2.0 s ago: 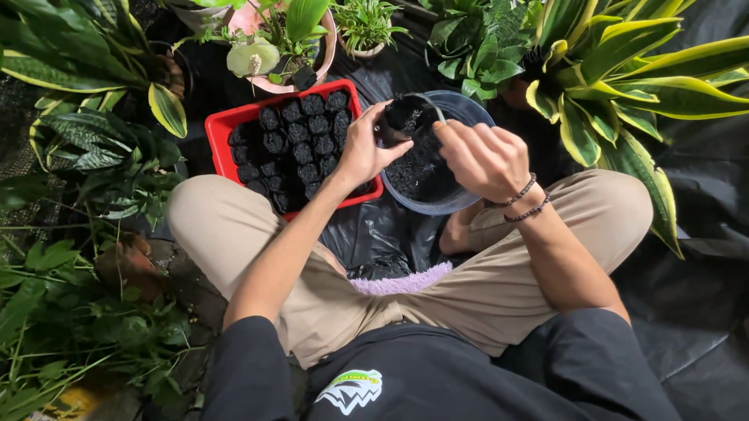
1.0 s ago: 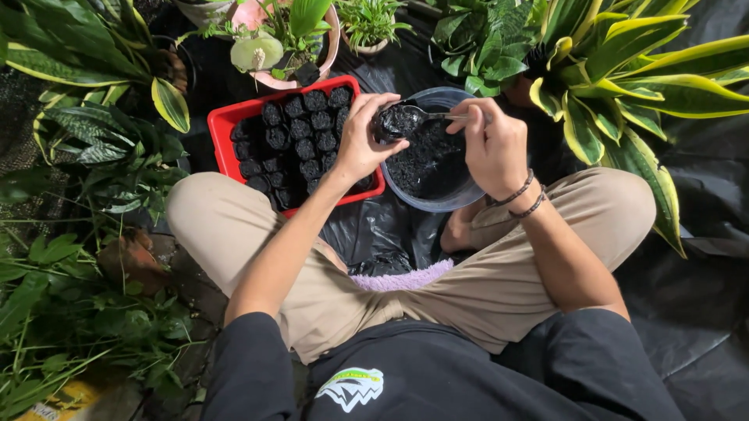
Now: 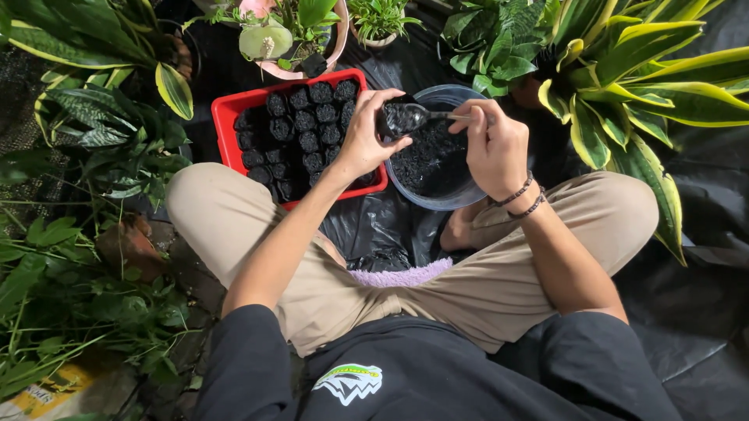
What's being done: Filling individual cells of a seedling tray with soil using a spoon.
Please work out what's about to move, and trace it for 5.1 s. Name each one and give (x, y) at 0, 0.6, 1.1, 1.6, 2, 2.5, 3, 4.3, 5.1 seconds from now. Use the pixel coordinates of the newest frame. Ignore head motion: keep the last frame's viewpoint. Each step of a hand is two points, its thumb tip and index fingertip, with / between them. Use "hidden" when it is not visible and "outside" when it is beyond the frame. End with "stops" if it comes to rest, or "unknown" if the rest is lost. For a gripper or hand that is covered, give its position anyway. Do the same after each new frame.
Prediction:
small black seedling pot: (396, 120) (395, 122) (395, 121) (396, 123) (399, 124) (393, 119) (379, 115) (380, 110) (419, 110)
metal spoon: (435, 115) (427, 118) (439, 109) (441, 112) (441, 113) (466, 89) hidden (432, 131) (457, 97)
left hand: (410, 143)/(402, 93) (412, 145)/(407, 98) (412, 149)/(403, 93) (413, 146)/(405, 102) (415, 150)/(405, 101) (412, 154)/(396, 99) (399, 138)/(385, 95) (394, 141)/(374, 89) (433, 143)/(417, 95)
right hand: (478, 109)/(459, 111) (467, 114)/(448, 115) (478, 103)/(458, 106) (483, 105)/(462, 108) (478, 106)/(460, 109) (526, 86)/(506, 85) (414, 177)/(417, 178) (443, 122)/(439, 123) (481, 114)/(474, 107)

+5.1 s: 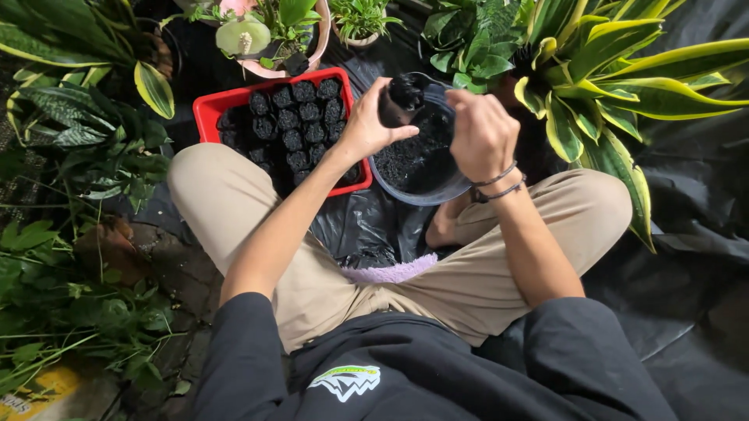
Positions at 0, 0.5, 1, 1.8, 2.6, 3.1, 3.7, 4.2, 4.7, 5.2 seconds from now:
small black seedling pot: (400, 102) (394, 100) (386, 97) (385, 101) (393, 110) (390, 109) (391, 115) (395, 118) (396, 120) (386, 114)
metal spoon: (435, 84) (432, 79) (425, 91) (423, 102) (433, 100) (435, 103) (431, 109) (434, 109) (440, 107) (469, 88)
left hand: (415, 134)/(398, 86) (410, 124)/(397, 79) (410, 118)/(393, 76) (409, 124)/(389, 78) (409, 141)/(403, 87) (396, 133)/(395, 83) (401, 135)/(395, 93) (407, 145)/(401, 93) stops
right hand: (459, 100)/(452, 93) (460, 110)/(454, 97) (454, 109)/(446, 105) (465, 107)/(455, 106) (475, 90)/(466, 94) (472, 91)/(465, 95) (468, 95)/(458, 100) (470, 92)/(462, 96) (474, 92)/(464, 96) (524, 69)/(509, 75)

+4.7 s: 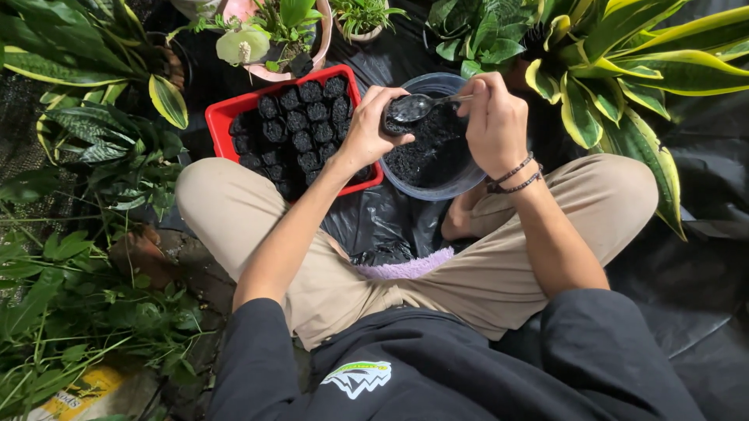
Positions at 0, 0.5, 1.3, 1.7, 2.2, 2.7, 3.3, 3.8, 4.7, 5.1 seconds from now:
small black seedling pot: (400, 116) (390, 110) (370, 97) (376, 102) (384, 108) (388, 119) (396, 102) (401, 101) (400, 107) (399, 113)
metal spoon: (442, 101) (472, 79) hidden hidden (418, 152) (454, 108) (442, 90) (439, 88) (440, 98) (438, 103)
left hand: (412, 141)/(406, 94) (410, 139)/(394, 90) (396, 121)/(372, 81) (392, 120)/(371, 81) (395, 126)/(378, 88) (394, 137)/(384, 101) (406, 123)/(390, 81) (415, 121)/(398, 79) (404, 133)/(401, 82) (403, 133)/(410, 87)
right hand: (477, 83)/(467, 88) (530, 55)/(515, 62) (443, 143)/(448, 148) (430, 172)/(432, 173) (424, 147)/(431, 163) (482, 110)/(487, 128) (469, 103)/(464, 104) (459, 108)/(452, 103) (469, 94)/(462, 92) (471, 95)/(461, 97)

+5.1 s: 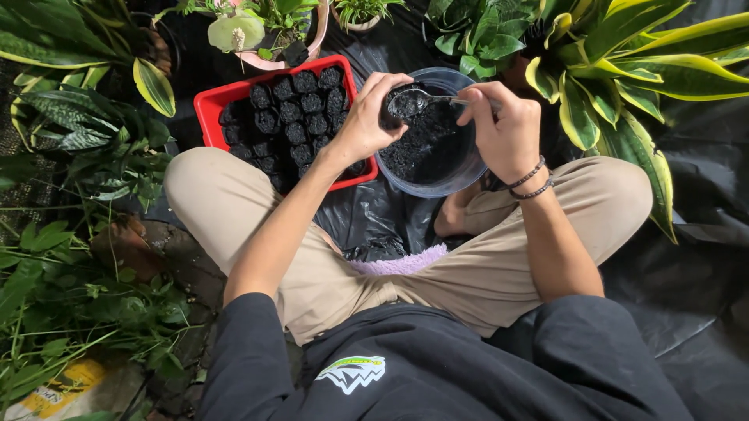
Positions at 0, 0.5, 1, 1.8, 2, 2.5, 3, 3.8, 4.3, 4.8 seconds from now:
small black seedling pot: (398, 106) (398, 104) (400, 102) (397, 98) (396, 104) (397, 101) (403, 99) (369, 86) (361, 94) (279, 109)
metal spoon: (439, 98) (441, 101) (444, 97) (444, 95) (439, 99) (441, 92) (450, 92) (454, 126) (456, 138) (426, 159)
left hand: (402, 127)/(410, 80) (403, 130)/(400, 82) (412, 123)/(405, 77) (394, 121)/(401, 65) (400, 124)/(404, 80) (403, 124)/(403, 74) (408, 123)/(402, 74) (390, 104)/(371, 61) (383, 111)/(365, 73) (298, 123)/(272, 97)
right hand: (473, 90)/(463, 93) (474, 86)/(465, 91) (480, 84)/(469, 86) (476, 84)/(466, 86) (471, 88)/(460, 91) (474, 85)/(467, 83) (477, 85)/(470, 85) (432, 154)/(439, 148) (446, 154)/(451, 158) (445, 157)/(451, 163)

